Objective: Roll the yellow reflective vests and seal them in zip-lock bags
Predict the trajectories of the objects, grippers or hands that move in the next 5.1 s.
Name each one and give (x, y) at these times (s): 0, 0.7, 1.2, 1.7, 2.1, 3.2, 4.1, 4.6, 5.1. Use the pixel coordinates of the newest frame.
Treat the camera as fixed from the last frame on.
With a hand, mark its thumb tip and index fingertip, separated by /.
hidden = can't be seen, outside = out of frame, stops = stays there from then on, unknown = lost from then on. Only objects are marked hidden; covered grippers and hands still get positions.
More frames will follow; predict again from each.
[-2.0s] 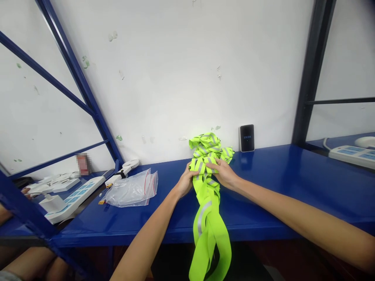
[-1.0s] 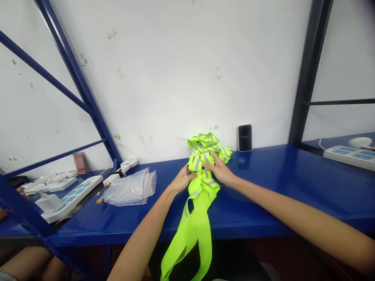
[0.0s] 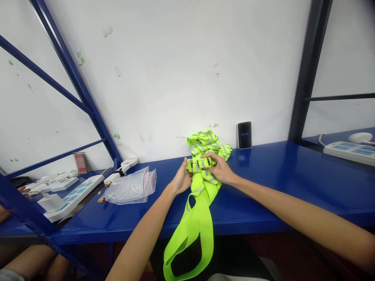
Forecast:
yellow reflective vest: (200, 195) (195, 186) (194, 180) (196, 174) (195, 176) (201, 168) (199, 165) (198, 164) (201, 166)
left hand: (187, 158)/(202, 163) (191, 165)/(193, 159) (197, 170)/(191, 154) (192, 161)/(201, 162) (193, 162)/(201, 164) (198, 167)/(205, 166) (196, 167)/(199, 162) (199, 170)/(189, 156) (202, 172)/(197, 159)
right hand: (205, 168)/(200, 159) (202, 168)/(200, 152) (202, 164)/(201, 161) (204, 167)/(198, 153) (208, 174)/(195, 162) (208, 167)/(197, 155) (214, 167)/(196, 157) (214, 168)/(194, 162) (211, 171)/(199, 158)

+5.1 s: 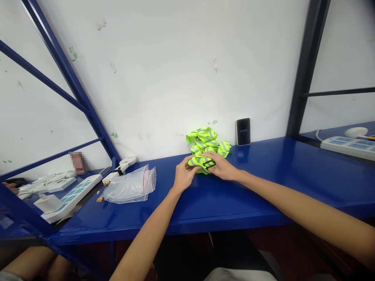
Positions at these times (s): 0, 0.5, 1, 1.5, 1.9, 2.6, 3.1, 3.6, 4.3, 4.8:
yellow reflective vest: (201, 163) (198, 171) (198, 172) (194, 174) (195, 173) (193, 178) (200, 161) (203, 163) (201, 174) (200, 174)
clear zip-lock bag: (130, 184) (130, 184) (130, 184) (130, 184) (130, 184) (137, 183) (177, 165) (185, 163) (176, 174) (175, 174)
left hand: (202, 169)/(197, 156) (197, 164)/(194, 170) (196, 167)/(193, 165) (184, 161)/(185, 157) (169, 160)/(171, 157) (146, 187)/(144, 164) (180, 175)/(182, 152) (194, 173)/(191, 150) (204, 183)/(203, 161) (199, 185)/(197, 164)
right hand: (211, 168)/(199, 155) (208, 175)/(195, 155) (209, 175)/(190, 176) (206, 179)/(190, 169) (206, 177)/(192, 166) (201, 188)/(192, 172) (207, 168)/(200, 154) (209, 172)/(202, 160) (208, 179)/(198, 171) (208, 179)/(198, 171)

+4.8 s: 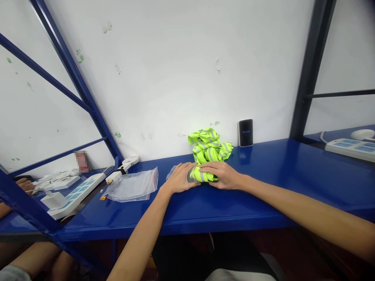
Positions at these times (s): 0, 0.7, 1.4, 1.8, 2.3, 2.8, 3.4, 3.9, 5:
yellow reflective vest: (202, 175) (201, 176) (202, 176) (202, 175) (202, 174) (201, 175) (197, 172) (194, 174) (190, 192)
clear zip-lock bag: (177, 174) (177, 174) (176, 175) (177, 173) (179, 174) (177, 173) (182, 174) (193, 173) (193, 189)
left hand: (200, 186)/(199, 165) (203, 186)/(201, 167) (204, 185)/(202, 169) (206, 185)/(202, 168) (207, 182)/(203, 167) (204, 183)/(204, 167) (202, 178)/(202, 166) (201, 162)/(204, 153) (197, 163)/(199, 169)

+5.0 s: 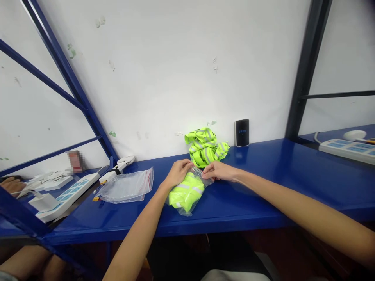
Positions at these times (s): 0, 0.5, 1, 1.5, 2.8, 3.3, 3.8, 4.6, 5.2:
yellow reflective vest: (186, 192) (188, 193) (187, 193) (187, 194) (189, 193) (188, 187) (188, 187) (183, 185) (156, 164)
clear zip-lock bag: (188, 190) (189, 190) (188, 190) (189, 191) (189, 191) (188, 184) (187, 183) (183, 182) (159, 163)
left hand: (194, 163)/(195, 169) (192, 167)/(195, 169) (192, 165)/(194, 169) (193, 165)/(194, 168) (194, 165)/(194, 169) (186, 161)/(187, 164) (185, 159)/(186, 164) (181, 155)/(184, 154) (177, 164)/(176, 163)
right hand: (202, 178)/(203, 179) (200, 174)/(200, 175) (199, 174)/(200, 175) (200, 174)/(201, 176) (195, 168)/(198, 172) (202, 168)/(208, 173) (204, 167)/(215, 176) (195, 171)/(194, 172) (192, 139)/(192, 129)

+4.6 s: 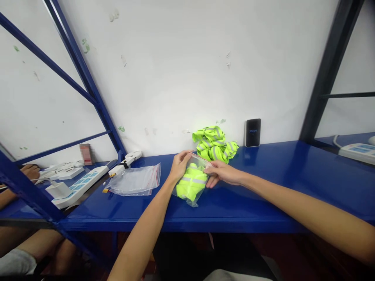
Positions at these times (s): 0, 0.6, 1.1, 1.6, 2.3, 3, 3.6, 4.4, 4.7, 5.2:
yellow reflective vest: (191, 183) (163, 160) stops
clear zip-lock bag: (192, 180) (166, 159) stops
yellow reflective vest: (209, 135) (203, 138) (206, 122) (188, 170) (201, 175) (206, 191) (206, 193) (203, 195) stops
left hand: (188, 152)/(191, 151) (184, 162)/(183, 161) (183, 157)/(184, 153) unknown
right hand: (203, 170)/(202, 170) (200, 137)/(200, 127) (207, 126)/(213, 119) (199, 180)/(193, 153) (209, 149)/(205, 145) (206, 170)/(200, 151) (209, 150)/(206, 149) (205, 162)/(202, 156) (211, 163)/(206, 145) (208, 164)/(201, 155)

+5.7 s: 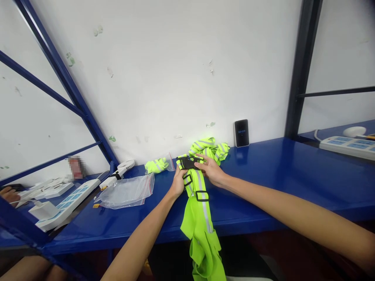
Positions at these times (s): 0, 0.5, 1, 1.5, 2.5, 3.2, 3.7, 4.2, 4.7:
yellow reflective vest: (197, 201) (200, 205) (202, 202) (201, 202) (200, 198) (196, 189) (192, 183) (192, 172) (192, 171)
left hand: (186, 170)/(189, 162) (183, 160)/(194, 163) (188, 166)/(187, 158) (185, 163)/(189, 160) (194, 170)/(199, 164) (187, 174)/(184, 155) (188, 180)/(189, 158) (192, 172)/(195, 165) (191, 168)/(194, 170)
right hand: (194, 163)/(195, 154) (197, 169)/(199, 165) (195, 166)/(192, 160) (199, 164)/(194, 159) (197, 170)/(189, 158) (197, 167)/(191, 160) (193, 174)/(191, 161) (198, 166)/(192, 157) (203, 175)/(187, 167)

